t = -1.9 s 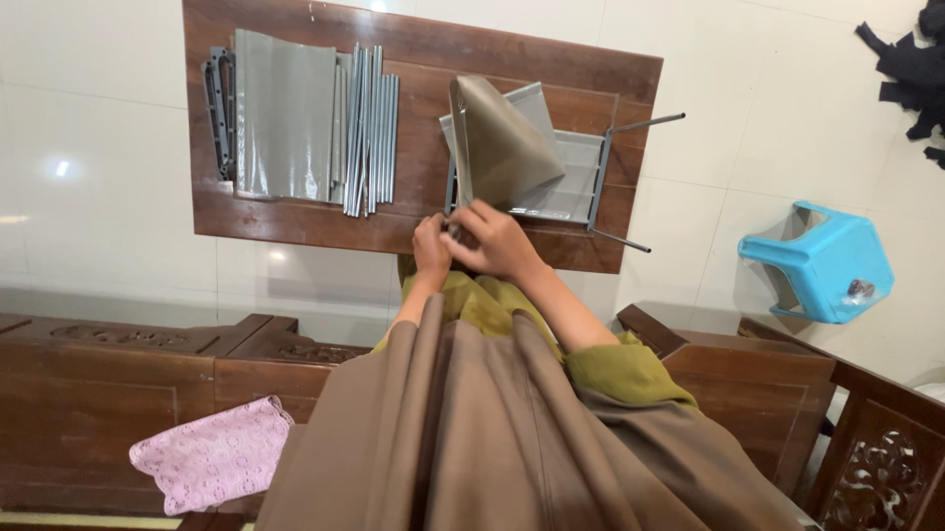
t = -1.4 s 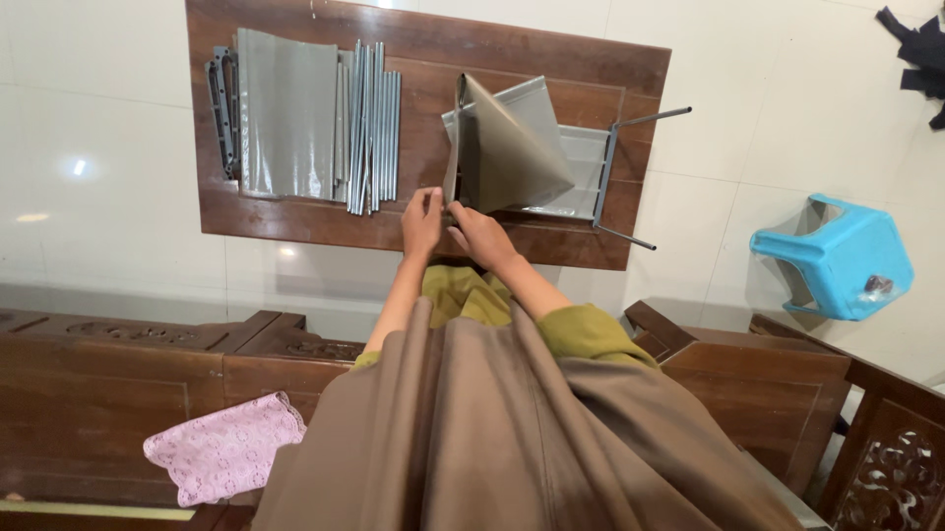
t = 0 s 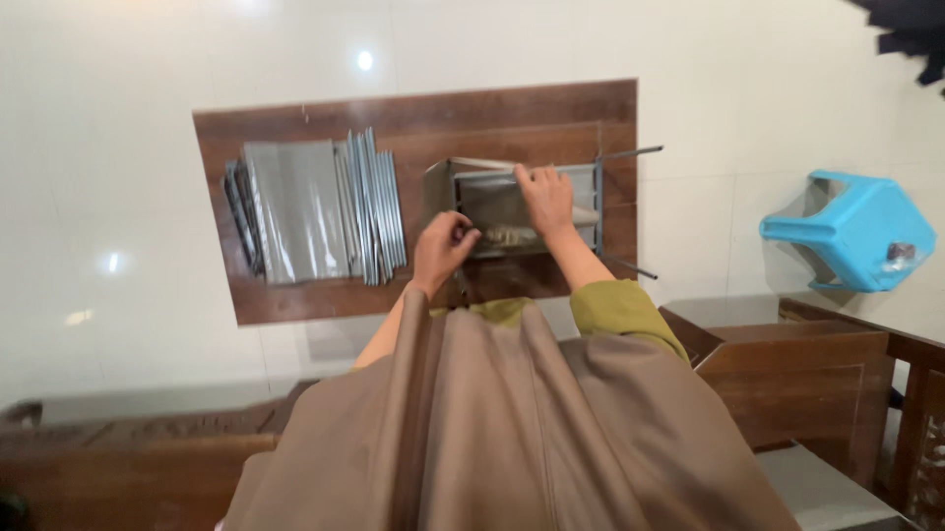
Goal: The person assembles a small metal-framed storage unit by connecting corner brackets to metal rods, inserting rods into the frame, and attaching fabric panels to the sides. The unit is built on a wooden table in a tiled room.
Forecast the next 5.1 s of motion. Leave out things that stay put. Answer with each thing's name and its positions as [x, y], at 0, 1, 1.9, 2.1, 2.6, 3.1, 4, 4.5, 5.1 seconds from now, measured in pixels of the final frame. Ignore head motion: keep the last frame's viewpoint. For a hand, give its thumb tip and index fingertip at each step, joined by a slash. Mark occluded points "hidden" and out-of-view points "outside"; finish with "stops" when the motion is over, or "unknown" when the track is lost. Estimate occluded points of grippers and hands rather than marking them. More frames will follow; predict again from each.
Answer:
gray-brown fabric side cover: [495, 192] [500, 168] [507, 178] [521, 161] [547, 131] [556, 129] [576, 153] [579, 151] [586, 146]
left hand: [479, 237]/[467, 224] [492, 179]/[450, 170] [534, 150]/[539, 156] [525, 113]/[530, 118] [579, 101]/[585, 112] [678, 179]/[662, 133] [662, 237]/[651, 232] [694, 221]/[676, 203] [653, 294]/[640, 260]
right hand: [531, 188]/[521, 170] [560, 210]/[562, 205] [540, 200]/[588, 162] [582, 140]/[595, 122] [668, 88]/[655, 74] [663, 90]/[655, 84] [674, 188]/[678, 167] [656, 257]/[664, 247] [675, 240]/[684, 248]

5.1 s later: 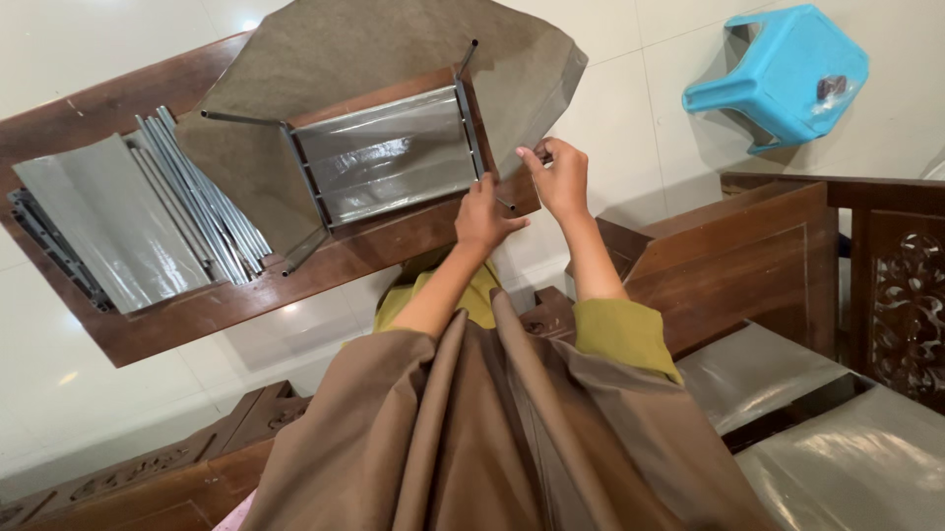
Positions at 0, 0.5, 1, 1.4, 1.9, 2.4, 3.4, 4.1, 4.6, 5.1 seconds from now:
gray-brown fabric side cover: [369, 52] [366, 61] [364, 57] [366, 61] [366, 60] [374, 70] [379, 67] [386, 70] [395, 71] [368, 92]
left hand: [522, 220]/[496, 182] [520, 197]/[497, 159] [517, 192]/[500, 163] [518, 192]/[499, 163] [529, 184]/[498, 175] [508, 201]/[501, 187] [419, 217]/[412, 219] [325, 239]/[322, 234] [335, 247]/[329, 240] [335, 292]/[309, 268]
right hand: [520, 151]/[536, 158] [527, 154]/[547, 168] [529, 158]/[551, 173] [524, 168]/[547, 182] [521, 175]/[535, 185] [520, 191]/[533, 196] [521, 188]/[524, 192] [528, 185]/[538, 184] [536, 181]/[549, 178] [470, 221]/[467, 223]

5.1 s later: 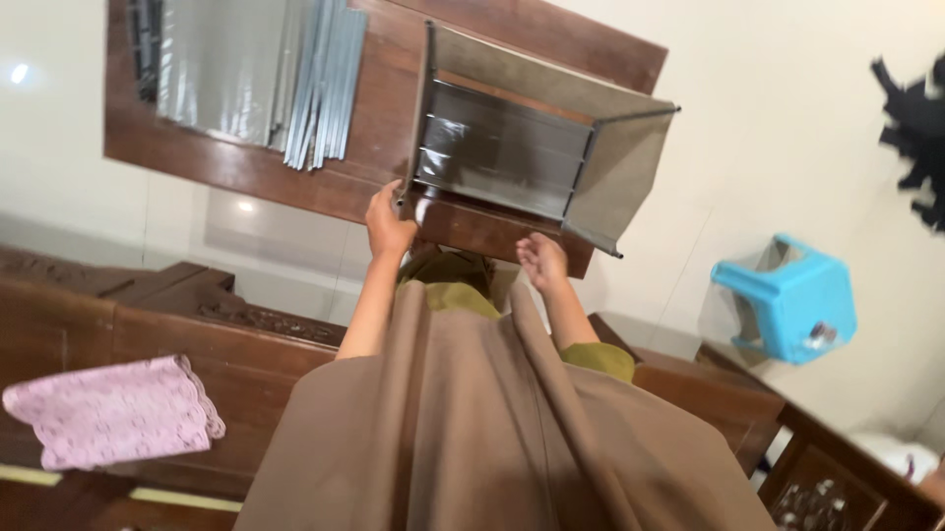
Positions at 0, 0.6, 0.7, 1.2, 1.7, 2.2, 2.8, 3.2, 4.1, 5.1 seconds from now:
gray-brown fabric side cover: [532, 81] [503, 89] stops
dark gray plastic side bracket: [154, 37] [154, 37] [154, 37] [154, 37] [154, 37] [159, 10] [145, 8] [163, 12] [157, 7] [128, 49]
silver metal rod: hidden hidden hidden hidden hidden hidden hidden hidden [306, 31] outside
left hand: [405, 217]/[398, 182] [278, 182]/[271, 167] [245, 173]/[239, 160] [105, 119]/[100, 108] [96, 81]/[89, 72] [63, 57]/[58, 50] [131, 67]/[134, 67] [146, 28]/[163, 33] [111, 16]/[151, 25] [51, 24]/[94, 42]
right hand: [533, 233]/[528, 234] [330, 162]/[323, 166] [292, 161]/[285, 165] [173, 129]/[175, 141] [206, 93]/[208, 99] [131, 82]/[128, 65] [114, 62]/[115, 52] [170, 97]/[173, 82] [299, 91]/[313, 88] outside

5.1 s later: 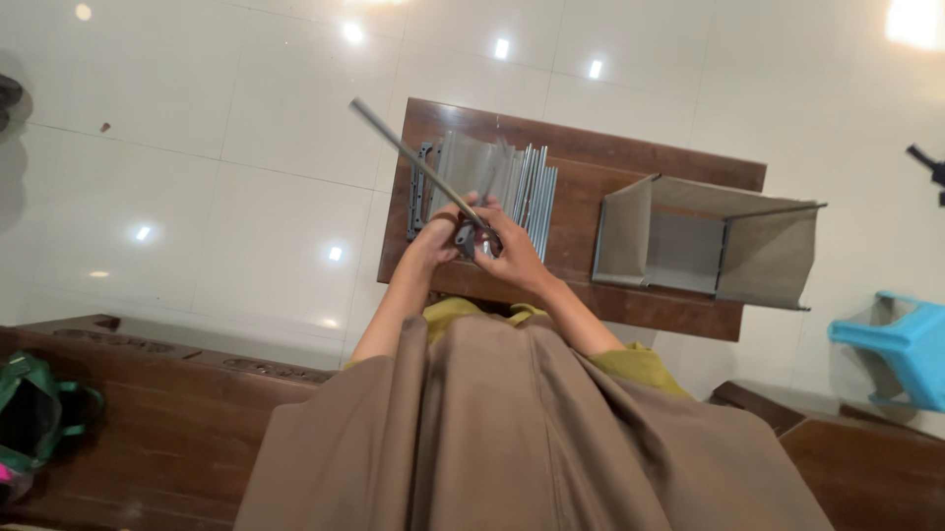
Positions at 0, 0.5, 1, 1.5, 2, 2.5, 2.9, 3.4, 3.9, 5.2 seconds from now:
dark gray plastic side bracket: [475, 207] [436, 159] [435, 157] [441, 160] [444, 169] [443, 167] [453, 170] [463, 167] [475, 168] [423, 144]
silver metal rod: [425, 170] [535, 244] [547, 251] [555, 262] [558, 278] [573, 266] [586, 262] [572, 281] [569, 287] [541, 209]
left hand: [470, 196]/[487, 204] [428, 175]/[447, 177] [425, 181]/[442, 189] [428, 182]/[447, 189] [433, 191]/[452, 196] [436, 191]/[456, 196] [446, 195]/[464, 198] [449, 194]/[467, 195] [458, 197]/[476, 198] [430, 169]/[438, 170]
right hand: [472, 246]/[471, 212] [512, 240]/[505, 230] [510, 252]/[499, 240] [508, 254]/[509, 255] [490, 260]/[490, 269] [479, 260]/[482, 252] [482, 261]/[485, 249] [480, 266]/[481, 267] [474, 263]/[474, 268] [478, 268]/[472, 258]

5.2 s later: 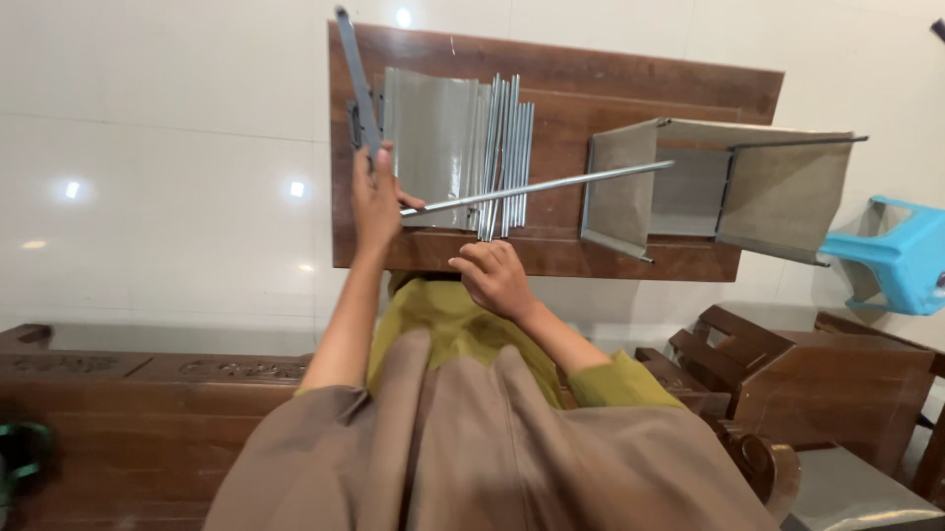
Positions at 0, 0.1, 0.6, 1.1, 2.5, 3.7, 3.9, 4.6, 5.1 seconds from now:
dark gray plastic side bracket: [366, 111] [364, 101] [390, 106] [375, 106] [313, 131] [361, 144] [368, 146] [400, 160] [438, 170]
silver metal rod: [537, 187] [544, 179] [538, 185] [525, 176] [503, 199] [546, 289] [540, 283] [542, 296] [565, 311]
silver metal rod: hidden hidden [472, 124] [465, 123] [513, 383] [562, 417] [589, 410] [606, 355] [680, 466]
left hand: [382, 150]/[394, 144] [376, 137]/[391, 131] [396, 137]/[410, 133] [382, 136]/[397, 132] [318, 169]/[340, 154] [350, 201]/[385, 184] [360, 202]/[389, 188] [387, 215]/[414, 195] [422, 219]/[451, 203]
right hand: [464, 269]/[456, 260] [479, 251]/[467, 240] [477, 206]/[484, 206] [476, 204]/[488, 202] [494, 254]/[488, 241] [522, 231]/[511, 211] [531, 227]/[521, 212] [495, 252]/[498, 219] [473, 245]/[476, 236]

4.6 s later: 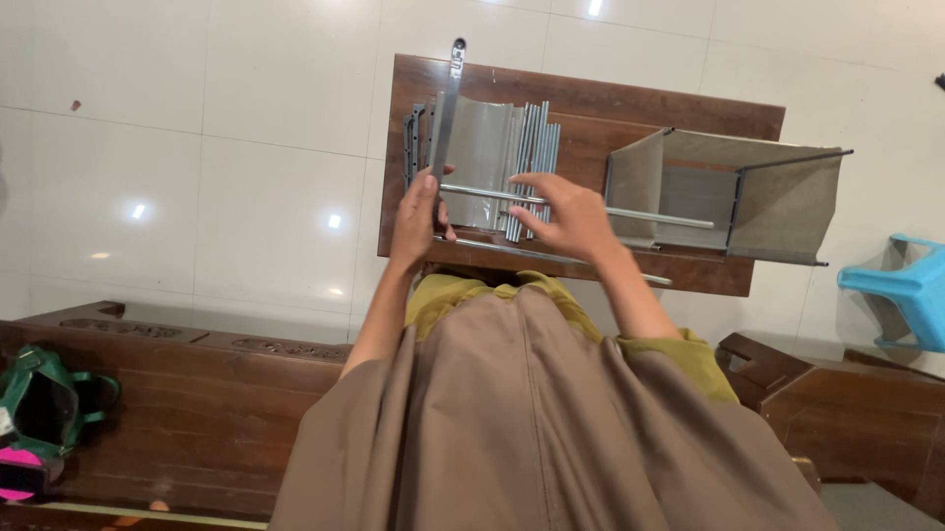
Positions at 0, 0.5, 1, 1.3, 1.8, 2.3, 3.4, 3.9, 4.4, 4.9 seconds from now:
dark gray plastic side bracket: [444, 137] [473, 149] [477, 156] [465, 155] [461, 166] [476, 170] [476, 162] [469, 163] [465, 160] [407, 115]
silver metal rod: [552, 258] [572, 273] [593, 288] [596, 268] [591, 270] [588, 296] [591, 285] [594, 277] [548, 271] [481, 189]
silver metal rod: [576, 205] [604, 222] [617, 229] [610, 209] [608, 213] [606, 254] [615, 243] [610, 233] [554, 214] [477, 105]
left hand: [431, 177]/[452, 170] [458, 184]/[482, 179] [460, 190]/[483, 187] [453, 189]/[476, 181] [452, 198]/[475, 191] [458, 204]/[481, 198] [461, 197]/[484, 192] [457, 197]/[479, 193] [453, 197]/[463, 206] [410, 151]/[423, 165]
right hand: [515, 213]/[518, 190] [497, 208]/[500, 206] [488, 211]/[496, 214] [478, 207]/[489, 202] [477, 217]/[486, 203] [481, 220]/[485, 228] [488, 219]/[498, 222] [479, 212]/[491, 214] [466, 209]/[472, 216] [558, 197]/[551, 196]

